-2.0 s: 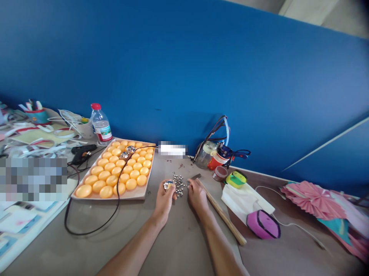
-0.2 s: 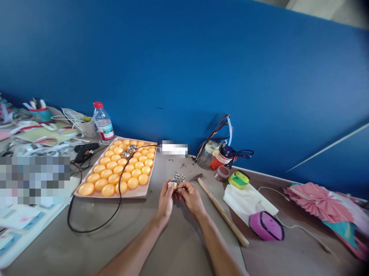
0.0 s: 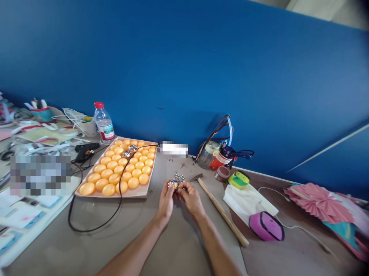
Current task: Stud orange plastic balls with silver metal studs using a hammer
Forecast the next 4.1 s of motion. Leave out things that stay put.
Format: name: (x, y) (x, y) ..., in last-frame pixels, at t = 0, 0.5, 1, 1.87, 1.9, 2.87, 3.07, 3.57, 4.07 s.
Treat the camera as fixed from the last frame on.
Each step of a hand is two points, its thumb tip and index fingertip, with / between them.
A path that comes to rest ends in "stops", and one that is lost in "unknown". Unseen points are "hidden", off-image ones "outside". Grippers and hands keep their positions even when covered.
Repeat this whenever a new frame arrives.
wooden-handled hammer: (219, 208) (219, 208) (218, 207) (195, 205) (196, 206) (209, 197) (217, 203) stops
left hand: (174, 184)/(175, 181) (168, 180)/(171, 184) (174, 181)/(173, 184) (164, 178)/(170, 185) (164, 178)/(170, 185) unknown
right hand: (178, 190)/(180, 190) (190, 184)/(188, 183) (199, 183)/(197, 179) (184, 188)/(176, 182) (183, 189)/(174, 184) (197, 181)/(194, 175) (203, 183)/(201, 178) (192, 185)/(187, 181) (192, 182)/(190, 183)

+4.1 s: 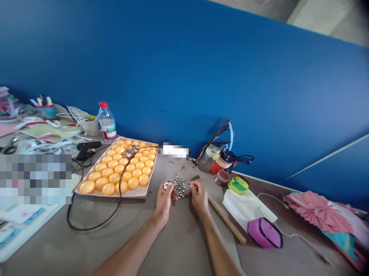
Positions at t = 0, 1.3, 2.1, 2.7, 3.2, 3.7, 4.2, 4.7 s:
wooden-handled hammer: (217, 208) (217, 208) (217, 208) (217, 208) (217, 208) (204, 201) (195, 203) (212, 203)
left hand: (172, 183)/(172, 184) (174, 184)/(174, 182) (176, 185)/(174, 183) (166, 182)/(169, 183) (164, 181)/(169, 181) (163, 181)/(169, 185) (164, 182)/(171, 184) (168, 182)/(169, 182)
right hand: (191, 184)/(189, 185) (177, 189)/(178, 192) (177, 190)/(178, 192) (191, 188)/(188, 185) (202, 190)/(202, 187) (195, 183)/(190, 187) (185, 188)/(180, 191) (200, 185)/(197, 181)

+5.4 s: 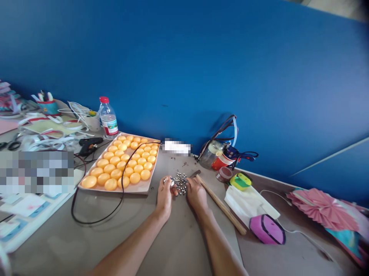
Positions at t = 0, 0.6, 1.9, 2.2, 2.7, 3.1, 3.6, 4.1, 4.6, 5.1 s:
wooden-handled hammer: (217, 201) (217, 201) (217, 201) (217, 201) (218, 201) (217, 200) (197, 201) (199, 198) (207, 193) (216, 200)
left hand: (169, 178)/(172, 179) (168, 178)/(173, 178) (176, 182)/(177, 180) (177, 183)/(178, 181) (174, 180)/(172, 177) unknown
right hand: (190, 183)/(186, 181) (191, 180)/(190, 181) (180, 187)/(182, 188) (179, 187)/(183, 188) (201, 183)/(201, 178) (205, 183)/(204, 182) (186, 186)/(185, 194) (190, 185)/(191, 196) (198, 179)/(195, 177) (204, 184)/(204, 181)

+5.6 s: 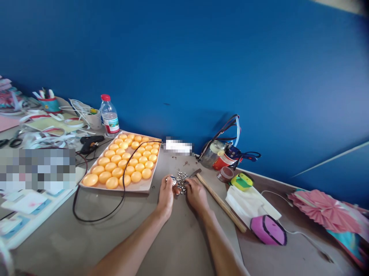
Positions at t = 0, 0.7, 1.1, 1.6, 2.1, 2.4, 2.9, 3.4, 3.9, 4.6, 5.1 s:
wooden-handled hammer: (217, 199) (217, 199) (217, 199) (217, 199) (217, 199) (217, 199) (217, 199) (216, 198) (199, 197) (215, 198) (216, 198)
orange ball with silver studs: (171, 181) (172, 182) (173, 182) (177, 183) (178, 184) (178, 184) (177, 183) (174, 182) (169, 182) stops
left hand: (170, 176)/(173, 177) (167, 176)/(173, 177) (171, 178)/(174, 176) (178, 179)/(180, 179) (178, 181)/(181, 180) (179, 182)/(181, 180) (175, 179)/(179, 179) (171, 178)/(175, 177) (168, 177)/(173, 179) (170, 177)/(171, 176) (170, 177)/(172, 176)
right hand: (189, 185)/(184, 181) (190, 180)/(189, 181) (184, 183)/(183, 180) (183, 183)/(183, 184) (183, 185)/(185, 186) (183, 186)/(186, 188) (196, 177)/(195, 180) (205, 181)/(204, 181) (191, 183)/(191, 190) (204, 182)/(202, 182) (189, 192)/(184, 191)

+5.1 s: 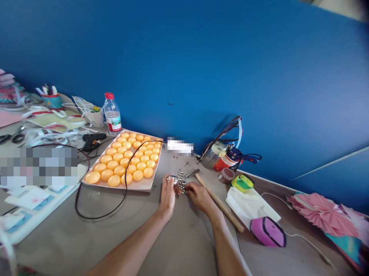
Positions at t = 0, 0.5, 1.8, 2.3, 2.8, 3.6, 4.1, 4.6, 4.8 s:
orange ball with silver studs: (172, 180) (173, 181) (179, 181) (180, 182) (180, 182) (181, 183) (173, 180) stops
left hand: (172, 177)/(173, 176) (172, 177)/(174, 176) (181, 180)/(180, 176) (180, 181)/(181, 177) (181, 181)/(182, 178) (182, 183)/(183, 178) (172, 177)/(174, 175) stops
right hand: (190, 192)/(185, 191) (194, 184)/(194, 185) (184, 185)/(185, 186) (185, 184)/(185, 186) (185, 185)/(187, 187) (183, 186)/(187, 188) (208, 183)/(209, 178) (189, 191)/(184, 186) (189, 191)/(185, 190)

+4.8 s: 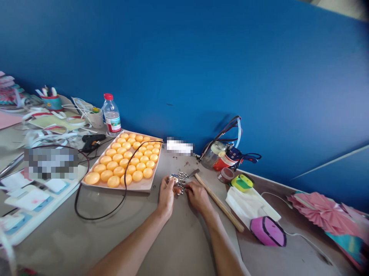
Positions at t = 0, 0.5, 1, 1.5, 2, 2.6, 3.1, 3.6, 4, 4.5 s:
left hand: (174, 177)/(173, 178) (175, 177)/(173, 177) (176, 178)/(174, 178) (180, 179)/(177, 178) (181, 181)/(178, 179) stops
right hand: (189, 191)/(184, 190) (194, 180)/(192, 179) (193, 181)/(192, 181) (185, 184)/(186, 182) (185, 184)/(186, 186) stops

